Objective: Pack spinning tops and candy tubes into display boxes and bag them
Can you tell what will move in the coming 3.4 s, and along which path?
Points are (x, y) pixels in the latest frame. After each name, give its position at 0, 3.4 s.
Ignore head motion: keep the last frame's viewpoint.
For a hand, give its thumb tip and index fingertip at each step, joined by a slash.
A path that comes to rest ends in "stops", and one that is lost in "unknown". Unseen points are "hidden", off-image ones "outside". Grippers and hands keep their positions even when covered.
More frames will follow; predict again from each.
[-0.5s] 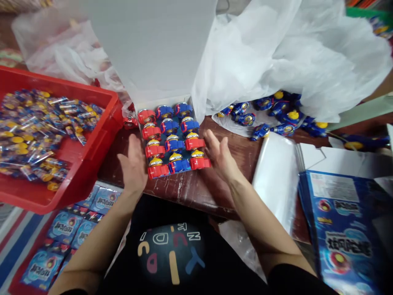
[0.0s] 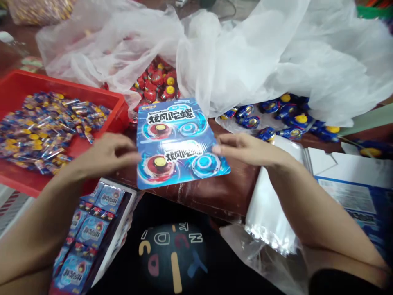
clear plastic bag: (273, 197) (194, 227)
left hand: (139, 147)/(137, 143) (139, 221)/(141, 201)
right hand: (211, 152)/(209, 151) (219, 191)/(225, 191)

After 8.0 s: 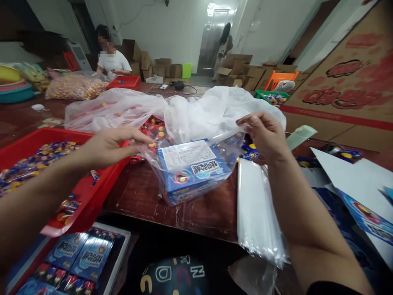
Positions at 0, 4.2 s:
filled blue display box: (192, 170) (73, 290)
clear plastic bag: (193, 164) (68, 291)
left hand: (145, 148)/(151, 140) (58, 280)/(48, 286)
right hand: (254, 115)/(247, 118) (120, 215)/(124, 208)

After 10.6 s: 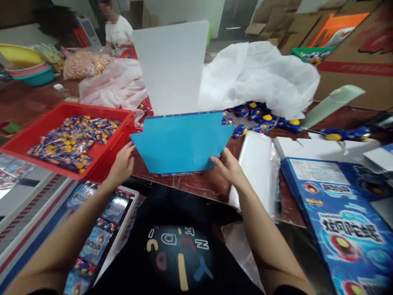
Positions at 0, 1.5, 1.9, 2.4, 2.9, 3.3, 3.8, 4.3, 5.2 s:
blue display box with white lid: (177, 111) (182, 125) (180, 124) (178, 131) (179, 128) (179, 128) (179, 128) (179, 128) (185, 135)
light blue cardboard insert: (181, 143) (180, 141) (179, 140) (176, 135) stops
red spinning top: hidden hidden hidden hidden (154, 122) (152, 129) (165, 144) (176, 143) (175, 125)
candy tube with yellow cap: hidden hidden hidden hidden (117, 125) (109, 117) (126, 117) (141, 113) hidden
right hand: (211, 157)/(212, 149) (194, 141)/(200, 132) (173, 135)/(173, 131) (167, 124)/(168, 120) (149, 127)/(151, 124) (147, 132)/(140, 124) (158, 147)/(154, 140) (169, 144)/(170, 141) (170, 126)/(170, 120)

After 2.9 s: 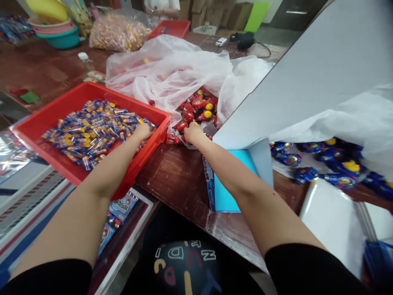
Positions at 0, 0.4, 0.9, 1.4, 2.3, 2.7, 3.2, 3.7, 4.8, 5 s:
red spinning top: (189, 131) (204, 162) (223, 193) (236, 192) (224, 151) (226, 147) stops
red spinning top: (173, 139) (173, 139) (173, 139) (173, 139) (173, 139) (169, 135) (209, 162) (235, 169) (230, 163) (226, 163)
candy tube with yellow cap: (147, 129) (155, 142) (219, 195) (243, 185) hidden hidden (109, 80) hidden hidden hidden
candy tube with yellow cap: hidden hidden hidden hidden hidden hidden (185, 174) (207, 180) hidden hidden
left hand: (158, 131)/(152, 134) (161, 149)/(154, 144) (199, 198)/(196, 197) (209, 204)/(209, 178) (208, 198)/(219, 196) (138, 150)/(135, 154) (188, 179)/(192, 172) (214, 184)/(215, 177) (230, 151)/(235, 148) (211, 143)/(220, 134)
right hand: (183, 137)/(185, 132) (199, 169)/(193, 155) (215, 201)/(210, 186) (233, 200)/(228, 188) (222, 155)/(222, 144) (167, 139)/(166, 137) (206, 176)/(209, 155) (229, 178)/(238, 155) (228, 173)/(222, 162) (225, 173)/(220, 162)

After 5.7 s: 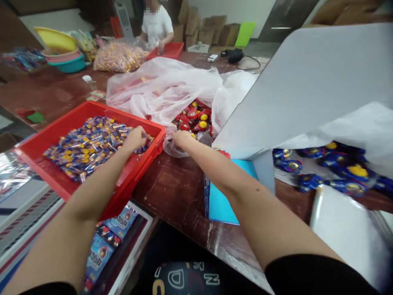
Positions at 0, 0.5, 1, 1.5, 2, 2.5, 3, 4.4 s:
blue display box with white lid: (236, 176) (236, 176) (236, 176) (236, 176) (242, 175) (230, 189) stops
red spinning top: (176, 143) (204, 178) (216, 199) (251, 209) (230, 191) stops
red spinning top: hidden (204, 149) (204, 149) (204, 149) (204, 149) (191, 146) (192, 149) (276, 250)
candy tube with yellow cap: hidden (176, 191) (194, 204) (222, 212) hidden hidden hidden hidden
left hand: (147, 137)/(146, 136) (175, 197)/(179, 190) (192, 206)/(198, 195) (219, 220)/(224, 198) (233, 230)/(210, 183) (137, 149)/(135, 150) unknown
right hand: (171, 147)/(173, 141) (198, 182)/(197, 177) (223, 190)/(211, 189) (256, 217)/(247, 192) (236, 204)/(228, 186) (187, 148)/(185, 140) (189, 158)/(183, 139) (270, 257)/(257, 239)

